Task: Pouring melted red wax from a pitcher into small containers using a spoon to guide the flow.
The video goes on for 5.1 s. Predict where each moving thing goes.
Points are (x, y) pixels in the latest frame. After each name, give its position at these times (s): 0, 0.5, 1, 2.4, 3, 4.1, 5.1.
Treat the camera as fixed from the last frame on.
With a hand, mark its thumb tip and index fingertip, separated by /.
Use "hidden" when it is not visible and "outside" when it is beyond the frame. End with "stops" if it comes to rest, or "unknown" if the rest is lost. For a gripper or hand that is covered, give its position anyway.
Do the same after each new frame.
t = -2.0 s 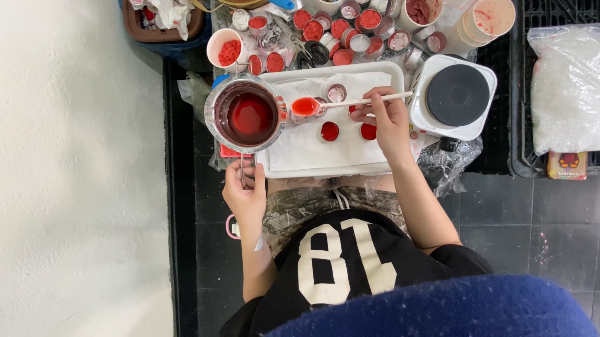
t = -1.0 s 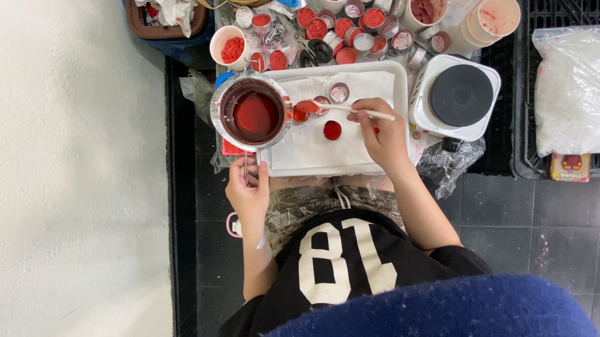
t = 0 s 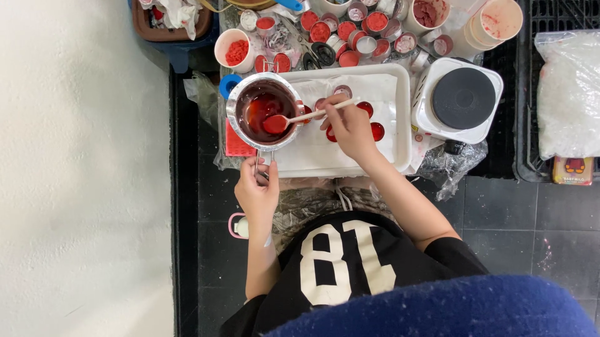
steel melting pitcher: (264, 111) (272, 100) (277, 95) (262, 101) (282, 89) (313, 79) (310, 79)
long white plastic spoon: (311, 114) (336, 100) (363, 97) (371, 105) (389, 95) (385, 93) (404, 97)
left hand: (274, 163)/(262, 161) (279, 154)/(266, 150) (283, 149)/(269, 144) (271, 154)/(259, 153) (283, 145)/(270, 142) (305, 136)/(293, 129) (304, 135)/(291, 129)
right hand: (326, 108)/(323, 108) (363, 89)/(354, 92) (390, 87)/(381, 90) (386, 107)/(381, 103) (419, 91)/(410, 91) (413, 87)/(403, 87) (431, 94)/(422, 93)

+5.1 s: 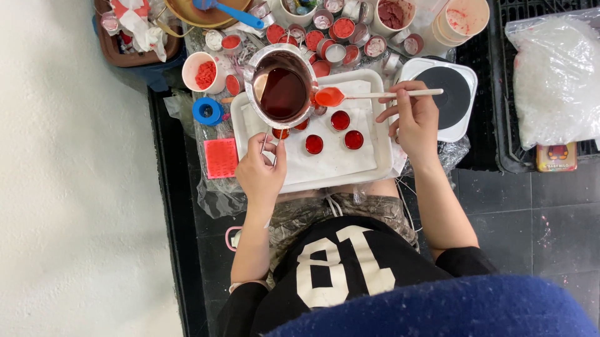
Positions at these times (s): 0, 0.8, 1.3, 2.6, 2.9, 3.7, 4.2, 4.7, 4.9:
steel melting pitcher: (281, 86) (281, 85) (281, 85) (266, 90) (242, 107) (241, 117) stops
long white plastic spoon: (377, 95) (375, 96) (372, 94) (340, 98) (311, 108) (295, 118) (302, 114) (318, 110) (321, 109)
left hand: (282, 143)/(268, 138) (281, 142)/(267, 136) (280, 141)/(268, 137) (267, 149)/(253, 145) (250, 165)/(235, 161) stops
right hand: (402, 90)/(394, 90) (398, 97)/(391, 94) (395, 96)/(388, 92) (364, 100)/(357, 95) (332, 107)/(329, 103) (311, 120)/(307, 115) (326, 107)/(319, 106) (341, 104)/(335, 104) (342, 105)/(336, 104)

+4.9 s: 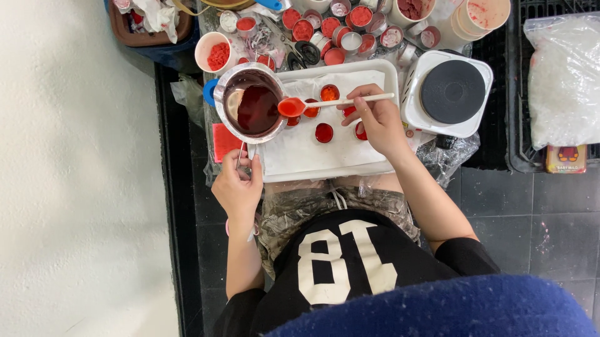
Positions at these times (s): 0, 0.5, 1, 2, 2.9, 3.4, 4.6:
steel melting pitcher: (251, 103) (252, 102) (250, 100) (249, 101) (266, 92) (277, 88) (275, 86)
long white plastic spoon: (336, 102) (338, 102) (338, 103) (319, 97) (332, 93) (329, 100) (359, 97)
left hand: (257, 155)/(245, 154) (257, 155)/(244, 153) (257, 155)/(243, 152) (256, 155)/(242, 153) (267, 149)/(253, 145) (275, 144)/(262, 140) (275, 142)/(260, 139)
right hand: (357, 98)/(351, 98) (359, 99)/(353, 99) (356, 107)/(351, 102) (342, 94)/(336, 93) (355, 96)/(351, 92) (345, 101)/(342, 97) (385, 95)/(377, 93)

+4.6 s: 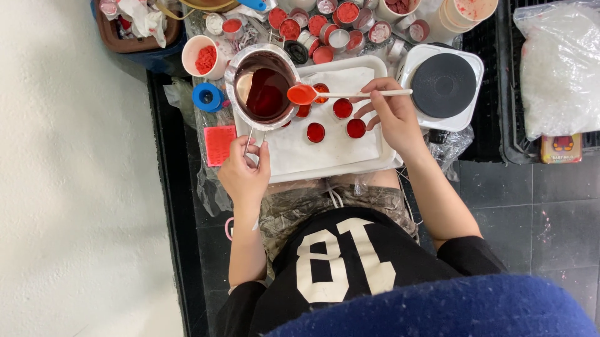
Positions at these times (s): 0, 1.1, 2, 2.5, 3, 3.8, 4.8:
steel melting pitcher: (263, 87) (262, 85) (263, 87) (262, 87) (263, 88) (257, 88) (279, 68)
long white plastic spoon: (349, 95) (351, 96) (345, 99) (343, 92) (326, 89) (323, 91) (368, 83)
left hand: (266, 144)/(251, 141) (265, 143)/(251, 140) (265, 144)/(251, 141) (265, 144)/(251, 142) (265, 145)/(251, 142) (261, 144)/(246, 142) (278, 127)/(264, 123)
right hand: (375, 91)/(366, 90) (373, 100)/(365, 95) (366, 106)/(356, 100) (368, 97)/(361, 91) (345, 96)/(340, 90) (350, 84)/(341, 85) (398, 79)/(388, 78)

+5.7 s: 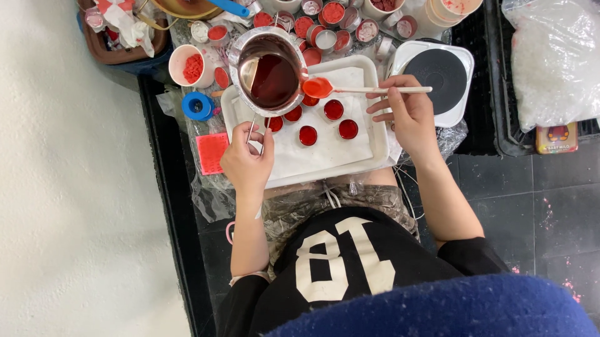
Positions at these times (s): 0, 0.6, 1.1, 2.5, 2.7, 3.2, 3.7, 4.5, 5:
steel melting pitcher: (268, 72) (267, 72) (266, 72) (249, 88) (245, 96) (238, 112) (232, 110) stops
long white plastic spoon: (367, 90) (364, 91) (359, 90) (320, 92) (302, 96) (289, 112) (305, 104) (315, 100) (315, 100)
left hand: (269, 130)/(255, 127) (269, 130)/(255, 128) (268, 130)/(254, 128) (254, 145)/(240, 144) (251, 152)/(237, 151) (248, 163)/(235, 163) (244, 161)/(231, 162) stops
right hand: (393, 88)/(383, 85) (389, 91)/(380, 87) (382, 96)/(374, 90) (347, 96)/(336, 91) (322, 99)/(313, 94) (314, 101)/(305, 102) (334, 95)/(323, 95) (341, 94)/(331, 92) (339, 95)/(330, 93)

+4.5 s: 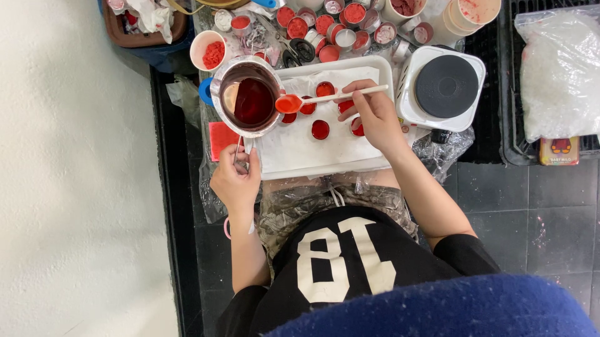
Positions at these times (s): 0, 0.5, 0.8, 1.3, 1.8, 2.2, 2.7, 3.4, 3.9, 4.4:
long white plastic spoon: (331, 97) (332, 97) (330, 97) (330, 97) (326, 103) (325, 102) (326, 102) (318, 100) (297, 99) (305, 90)
right hand: (358, 92)/(347, 91) (356, 93)/(347, 91) (354, 95)/(345, 93) (353, 101)/(344, 96) (347, 111)/(338, 104) (347, 111)/(338, 104) (348, 111)/(338, 103) (339, 105)/(331, 97) (313, 97)/(309, 94) (336, 79)/(327, 78)

